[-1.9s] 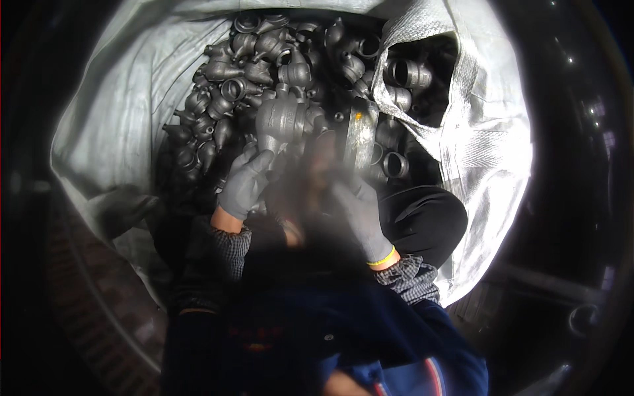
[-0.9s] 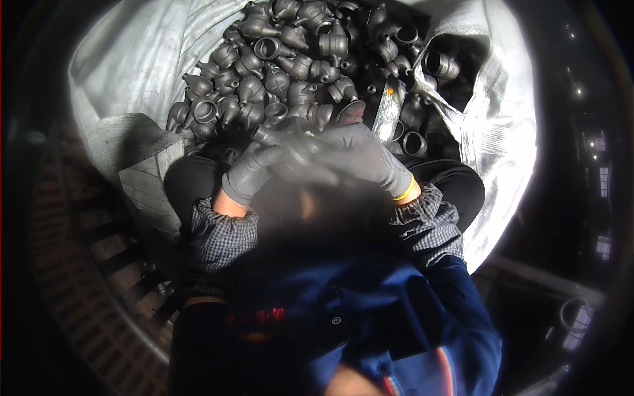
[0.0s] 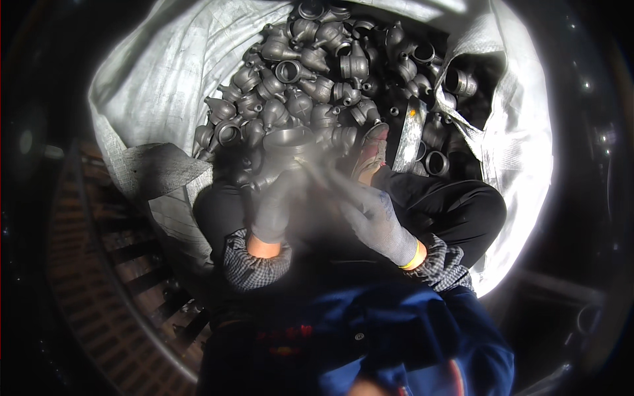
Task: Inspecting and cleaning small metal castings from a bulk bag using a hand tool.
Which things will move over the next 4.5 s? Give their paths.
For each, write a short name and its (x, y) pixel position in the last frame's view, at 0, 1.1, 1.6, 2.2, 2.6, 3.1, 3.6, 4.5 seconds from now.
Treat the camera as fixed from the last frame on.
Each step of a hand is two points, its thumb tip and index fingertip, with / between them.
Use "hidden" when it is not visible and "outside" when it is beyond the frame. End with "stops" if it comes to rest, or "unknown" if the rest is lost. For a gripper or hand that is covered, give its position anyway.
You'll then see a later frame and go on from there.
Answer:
grey metal casting: (287, 153) (293, 156) (297, 158) (299, 160) (300, 158) (302, 162) (303, 164) (307, 165)
thin metal scraper blade: (313, 170) (318, 168) (332, 174) (341, 167) (336, 172) (332, 147) (323, 147) (322, 150)
left hand: (285, 174)/(302, 166) (290, 172)/(302, 159) (294, 177)/(297, 156) (296, 179)/(301, 157) (295, 178)/(302, 159) (295, 177)/(302, 155) (313, 184)/(306, 147) (319, 185)/(314, 153)
right hand: (343, 204)/(331, 173) (354, 203)/(337, 169) (358, 193)/(349, 175) (362, 185)/(354, 171) (357, 192)/(343, 173) (344, 182)/(340, 146) (319, 174)/(335, 169) (322, 183)/(331, 172)

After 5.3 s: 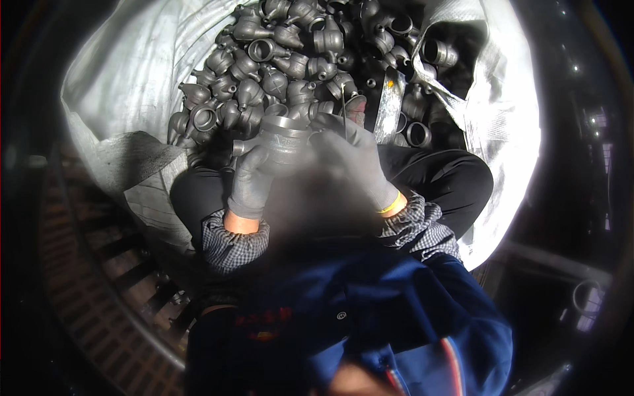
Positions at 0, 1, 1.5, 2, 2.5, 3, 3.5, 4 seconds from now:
grey metal casting: (283, 142) (292, 141) (288, 143) (291, 140) (285, 137) (277, 137) (276, 141) (257, 137)
thin metal scraper blade: (345, 107) (350, 123) (345, 125) (350, 120) (347, 110) (336, 109) (334, 113) (318, 127)
left hand: (258, 151)/(269, 127) (277, 141)/(270, 112) (267, 136)/(265, 118) (254, 132)/(257, 120) (246, 128)/(251, 120) (237, 124)/(245, 123) (239, 125)/(244, 122) (239, 136)/(247, 120)
right hand: (323, 135)/(317, 122) (331, 150)/(326, 153) (329, 150)/(325, 153) (332, 147)/(325, 137) (328, 132)/(320, 125) (317, 125)/(313, 132) (323, 125)/(320, 146) (310, 146)/(295, 175)

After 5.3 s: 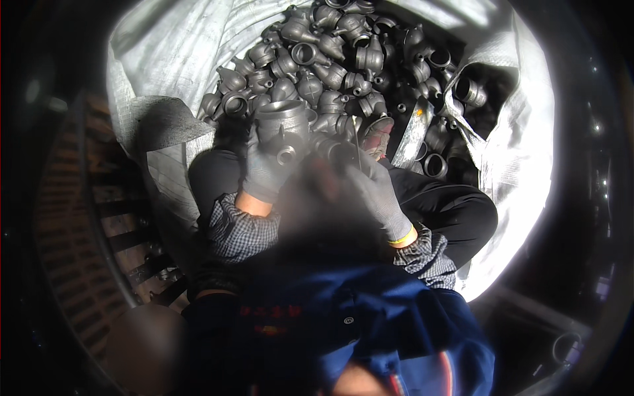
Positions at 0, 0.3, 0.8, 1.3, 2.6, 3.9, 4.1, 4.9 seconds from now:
grey metal casting: (283, 131) (283, 130) (311, 131) (316, 138) (79, 226) hidden hidden hidden
grey metal casting: (369, 56) (369, 56) (369, 56) (369, 56) (369, 56) (370, 58) (360, 75) (310, 115)
thin metal scraper blade: (357, 139) (345, 135) (364, 133) (371, 132) (367, 153) (375, 156) (376, 157) (369, 101)
left hand: (254, 119)/(296, 111) (255, 120)/(292, 110) (275, 124)/(287, 112) (275, 129)/(284, 110) (69, 234)/(75, 235) (356, 62)/(357, 61) (347, 76)/(349, 73) (277, 107)/(280, 100)
right hand: (348, 165)/(340, 153) (350, 167)/(342, 152) (351, 157)/(341, 161) (355, 163)/(345, 149) (352, 176)/(341, 170) (359, 170)/(348, 162) (363, 166)/(352, 160) (348, 114)/(345, 123)

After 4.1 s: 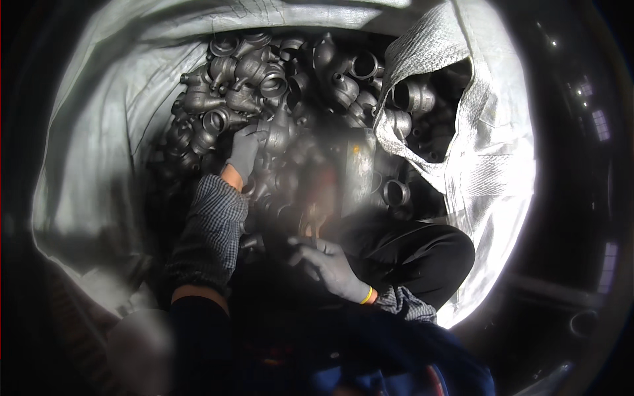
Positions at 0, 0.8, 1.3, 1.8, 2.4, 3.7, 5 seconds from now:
grey metal casting: (274, 133) (222, 234) (207, 235) (201, 235) (204, 237) (214, 243) (198, 271)
thin metal scraper blade: (316, 230) (285, 178) (279, 190) (273, 204) (283, 194) (283, 203) (259, 217)
left hand: (264, 132)/(267, 127) (195, 223)/(198, 208) (187, 222)/(184, 204) (179, 222)/(181, 196) (177, 238)/(171, 197) (185, 221)/(183, 199) (167, 235)/(168, 226)
right hand: (303, 248)/(292, 241) (267, 201)/(269, 210) (261, 240)/(256, 230) (252, 234)/(251, 233) (267, 222)/(260, 222) (271, 227)/(271, 234) (263, 244)/(262, 259)

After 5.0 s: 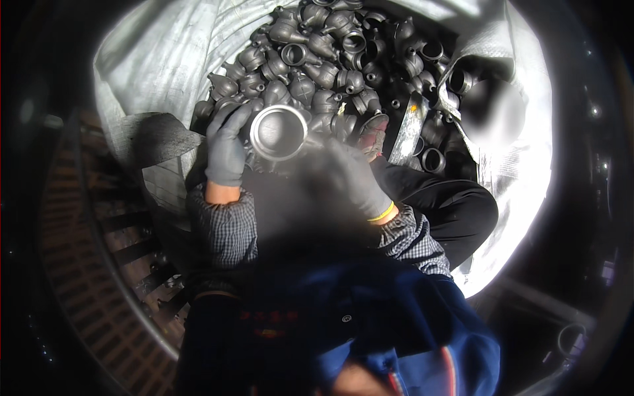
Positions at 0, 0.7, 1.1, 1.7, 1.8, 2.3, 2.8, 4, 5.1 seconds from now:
grey metal casting: (279, 133) (94, 255) hidden hidden hidden hidden hidden hidden hidden
grey metal casting: hidden (230, 110) (230, 110) (230, 110) (230, 109) (285, 68) (322, 105) (282, 109) (286, 112)
thin metal scraper blade: (339, 119) (349, 149) (348, 153) (345, 152) (348, 151) (355, 128) (364, 120) (312, 132) (320, 131)
left hand: (242, 109)/(247, 102) (88, 266)/(85, 262) (106, 123)/(105, 105) (225, 117)/(222, 100) (222, 114)/(221, 100) (261, 92)/(271, 81) (279, 113)/(294, 107) (258, 117)/(304, 99) (260, 104)/(309, 98)
right hand: (334, 143)/(323, 161) (337, 173)/(327, 173) (335, 172)/(324, 172) (336, 168)/(327, 168) (336, 166)/(327, 168) (336, 150)/(328, 145) (333, 143)/(327, 136) (344, 156)/(329, 130) (349, 157)/(335, 133)

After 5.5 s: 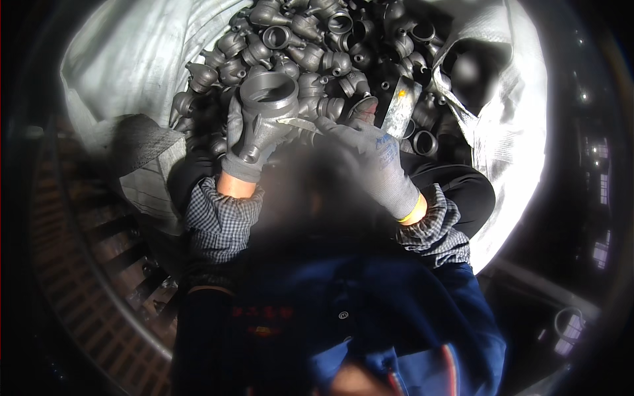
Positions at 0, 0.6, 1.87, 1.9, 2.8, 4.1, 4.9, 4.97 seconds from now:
grey metal casting: (268, 104) (269, 105) (270, 106) (270, 106) (277, 109) (283, 102) (296, 114) (297, 113)
thin metal scraper blade: (302, 124) (302, 136) (302, 128) (297, 131) (314, 92) (340, 115) (358, 117) (359, 117)
left hand: (237, 85)/(286, 70) (239, 88)/(268, 75) (238, 89)/(278, 81) (239, 89)/(279, 80) (242, 93)/(281, 82) (251, 88)/(266, 79) (263, 99)/(264, 88) (264, 100)/(265, 88)
right hand: (337, 148)/(321, 126) (331, 150)/(320, 150) (335, 151)/(321, 126) (333, 152)/(320, 128) (290, 130)/(300, 100) (311, 139)/(303, 134) (338, 135)/(326, 128) (342, 133)/(328, 127)

